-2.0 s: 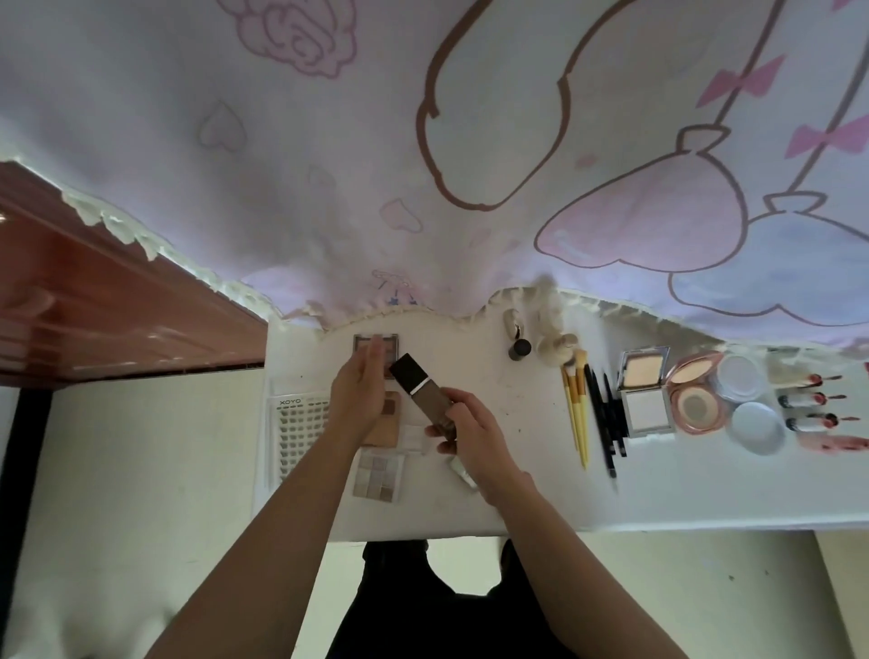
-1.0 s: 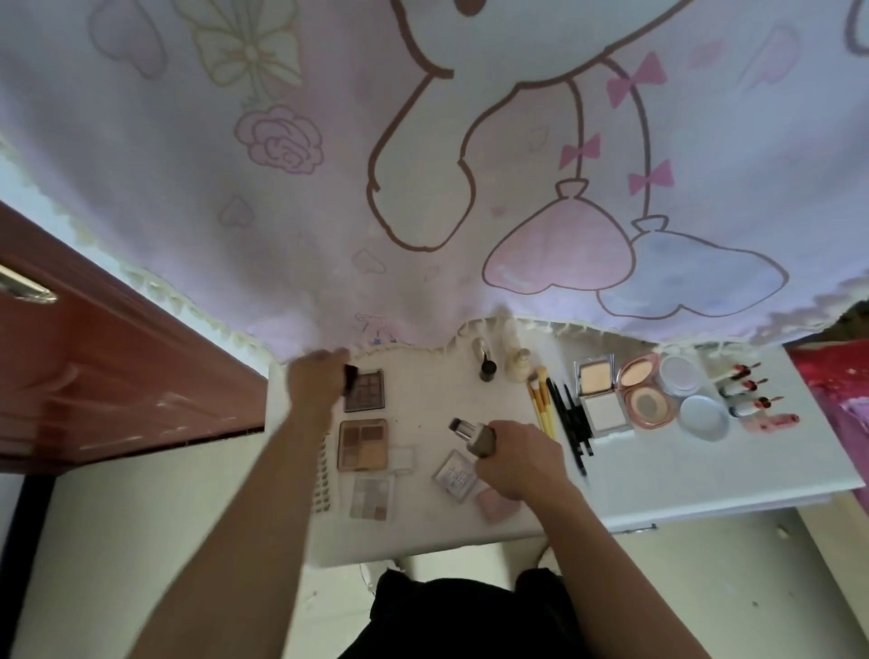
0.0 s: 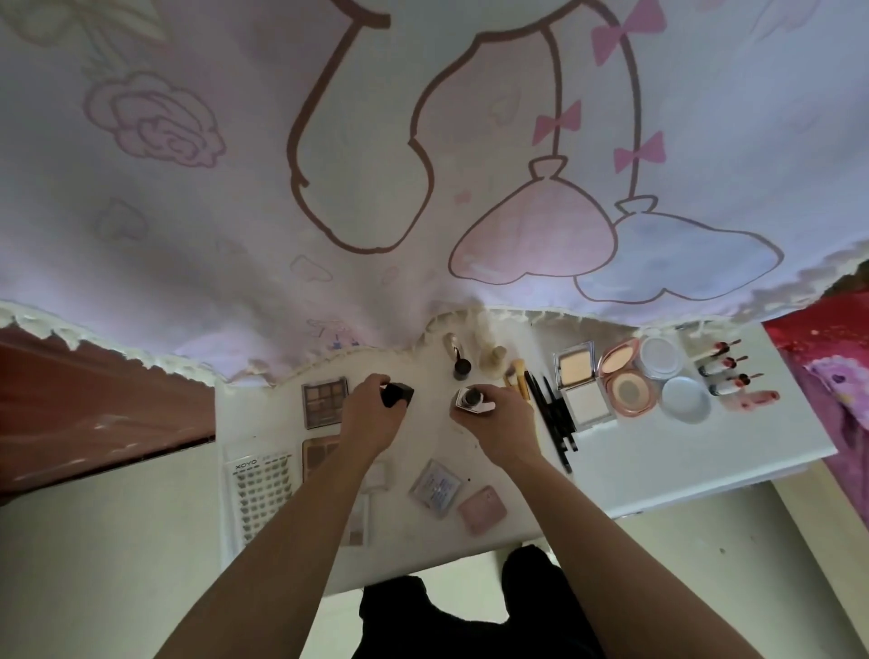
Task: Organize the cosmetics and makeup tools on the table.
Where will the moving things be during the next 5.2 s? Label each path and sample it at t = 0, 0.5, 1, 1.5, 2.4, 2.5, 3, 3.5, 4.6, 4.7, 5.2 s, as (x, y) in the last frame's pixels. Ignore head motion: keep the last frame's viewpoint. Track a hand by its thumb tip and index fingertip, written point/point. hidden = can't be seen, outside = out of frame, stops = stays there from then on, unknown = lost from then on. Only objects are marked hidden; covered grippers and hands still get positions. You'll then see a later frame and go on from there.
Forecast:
foundation pump bottle: (474, 404) (462, 400) (437, 378) stops
black square bottle cap: (396, 394) (430, 354) stops
beige four-pan contour palette: (319, 454) (319, 454) (319, 454) (319, 454) (305, 480) (307, 478) (333, 468) (403, 479) (409, 542) (412, 546) (494, 533)
left hand: (402, 400)/(386, 381) (427, 366)/(433, 346) (375, 426)/(382, 399) (358, 461)/(363, 435) (294, 548)/(289, 490) (294, 549)/(290, 491) (298, 485)/(293, 457) (372, 451)/(386, 429) (387, 469)/(395, 447) (379, 475)/(390, 454) (451, 487)/(452, 470)
right hand: (452, 411)/(462, 394) (457, 409)/(464, 389) (435, 384)/(439, 381) (458, 437)/(460, 417) (341, 488)/(329, 440) (339, 489)/(331, 430) (372, 448)/(376, 432) (437, 444)/(424, 432) (419, 493)/(410, 461) (454, 456)/(426, 459) (507, 446)/(497, 428)

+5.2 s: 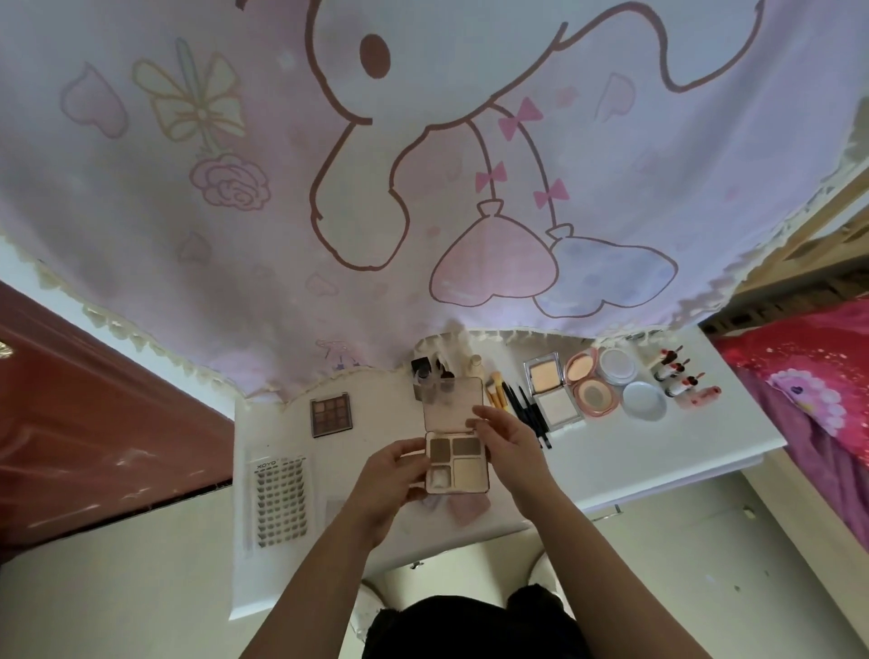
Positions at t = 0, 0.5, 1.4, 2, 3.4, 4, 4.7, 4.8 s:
beige four-pan contour palette: (456, 459) (486, 429) (478, 405) (462, 412) stops
pink blush compact: (467, 507) (467, 507) (467, 507) (456, 500) (396, 430) (403, 434) (407, 434) (413, 425)
small clear red-toned eyeshadow quad: (429, 500) (429, 500) (429, 500) (392, 486) (384, 489) stops
left hand: (432, 458)/(434, 447) (464, 453)/(462, 444) (432, 443)/(437, 428) (373, 518)/(395, 475) (398, 429)/(402, 424) (407, 440)/(414, 439) (413, 431)/(412, 440) (409, 412)/(405, 434)
right hand: (478, 424)/(470, 411) (509, 455)/(488, 431) (498, 440)/(492, 412) (460, 514)/(456, 490) (437, 434)/(415, 430) (419, 454)/(415, 438) (414, 443)/(405, 440) (423, 430)/(412, 444)

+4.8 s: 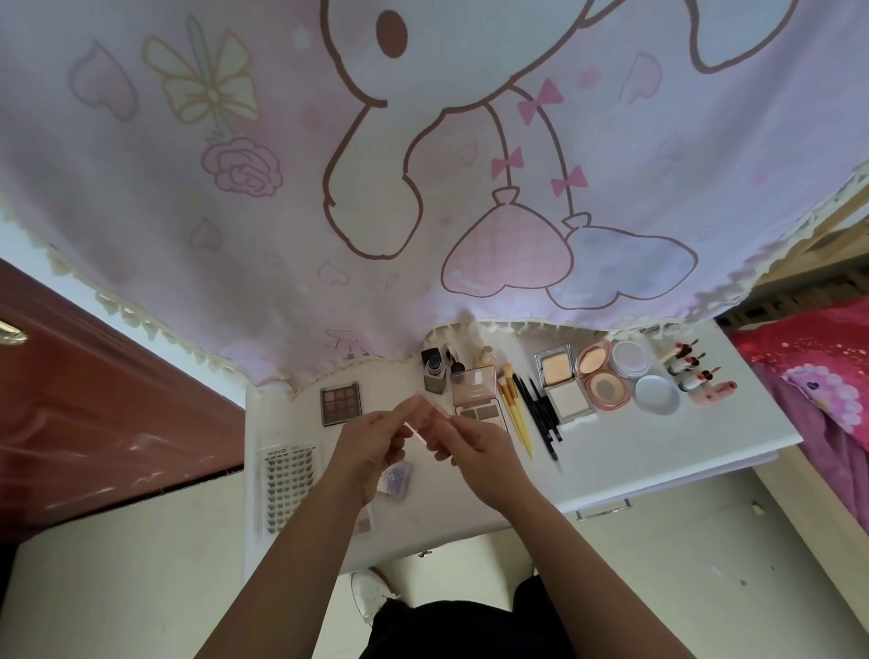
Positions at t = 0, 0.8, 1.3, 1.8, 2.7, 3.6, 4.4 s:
pink blush compact: (426, 416) (404, 410) (415, 439) (408, 441) (450, 471) (447, 435) (446, 436)
left hand: (421, 403)/(417, 425) (399, 388)/(418, 403) (412, 409)/(432, 414) (405, 415)/(424, 427) (443, 453)/(453, 453) (432, 433)/(430, 424) (345, 527)/(355, 490)
right hand: (436, 421)/(424, 435) (427, 426)/(431, 403) (418, 453)/(418, 433) (435, 442)/(432, 421) (479, 426)/(477, 415) (479, 470)/(482, 453) (399, 504)/(393, 467)

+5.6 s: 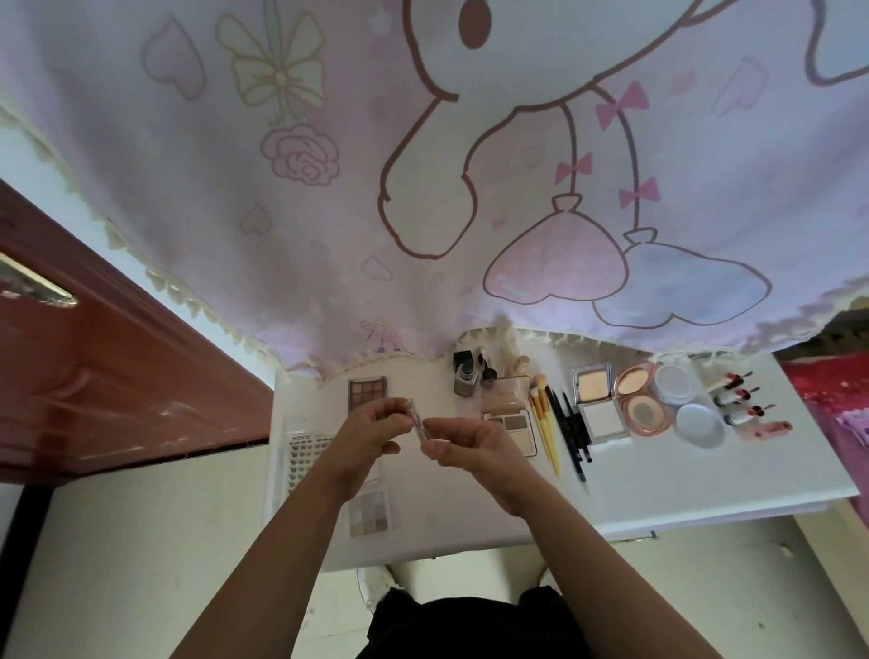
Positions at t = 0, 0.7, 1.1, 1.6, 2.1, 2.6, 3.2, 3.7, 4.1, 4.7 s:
small clear red-toned eyeshadow quad: (417, 423) (412, 421) (408, 425) (414, 429) (419, 421) (419, 428) (432, 420) (447, 456) (439, 453) (438, 453)
left hand: (413, 423)/(420, 415) (406, 415)/(421, 426) (401, 410)/(416, 421) (412, 415)/(431, 420) (418, 419)/(437, 421) (419, 423)/(442, 428) (409, 425)/(427, 427) (421, 442)/(413, 437) (421, 432)/(424, 426) (411, 431)/(406, 419)
right hand: (426, 447)/(420, 424) (425, 442)/(422, 425) (421, 447)/(418, 426) (419, 464)/(403, 418) (423, 449)/(403, 407) (420, 450)/(401, 414) (456, 408)/(436, 396) (467, 456)/(455, 452) (463, 479)/(461, 467) (466, 483)/(471, 470)

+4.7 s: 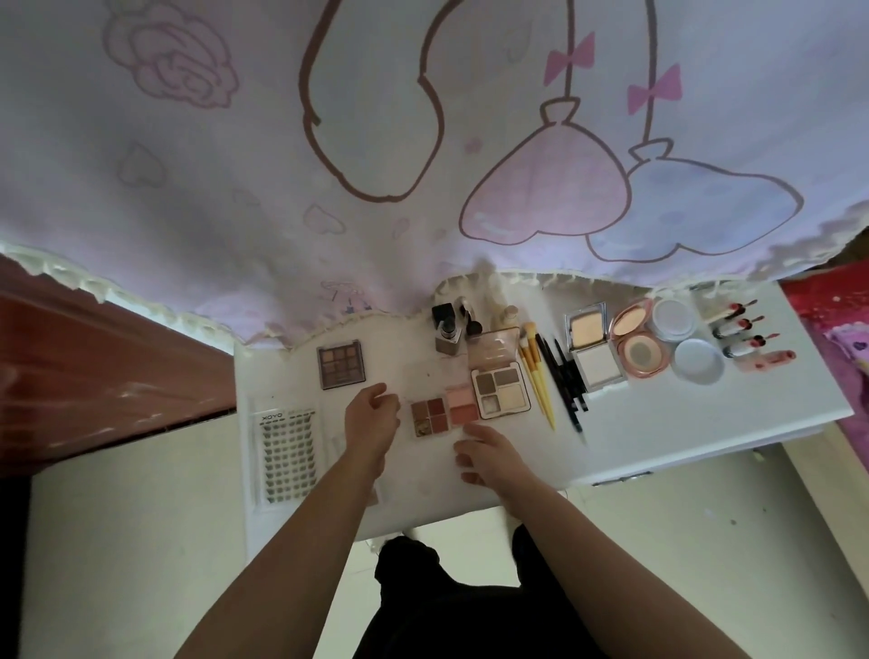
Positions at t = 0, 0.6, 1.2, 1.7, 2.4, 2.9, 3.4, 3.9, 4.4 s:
white nine-pan eyeshadow palette: (371, 493) (340, 495) (344, 483) (306, 422) (314, 403) (306, 403) (316, 418) (384, 460) (393, 433)
left hand: (394, 400)/(387, 386) (301, 485)/(289, 464) (294, 460)/(289, 460) (291, 410)/(312, 388) (308, 381)/(322, 370) (299, 387)/(323, 360) (308, 377)/(328, 370) (366, 428)/(375, 429) (373, 416)/(379, 418)
right hand: (458, 448)/(462, 431) (342, 488)/(383, 445) (363, 461)/(380, 451) (355, 409)/(347, 397) (326, 420)/(344, 400) (332, 410)/(334, 394) (386, 368)/(362, 376) (403, 419)/(399, 400) (412, 451)/(397, 433)

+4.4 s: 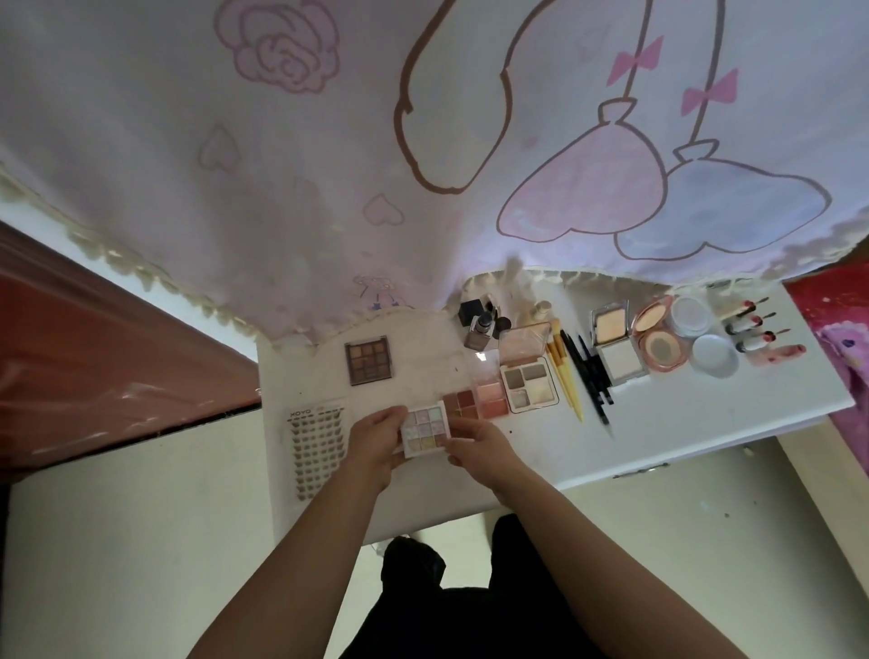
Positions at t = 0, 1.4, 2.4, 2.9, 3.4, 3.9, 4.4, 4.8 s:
dark brown nine-pan eyeshadow palette: (369, 360) (373, 360) (335, 411) (319, 429) (384, 416) (424, 403) (335, 401) (359, 395)
left hand: (406, 411)/(411, 413) (370, 391)/(356, 343) (326, 400)/(339, 381) (302, 408)/(321, 389) (362, 405)/(366, 388) (388, 393)/(387, 379) (318, 390)/(311, 387) (343, 383)/(336, 379)
right hand: (450, 445)/(432, 427) (452, 436)/(450, 422) (361, 387)/(344, 395) (401, 376)/(376, 394) (439, 348)/(420, 361) (441, 382)/(426, 367) (415, 459)/(423, 439) (412, 491)/(422, 455)

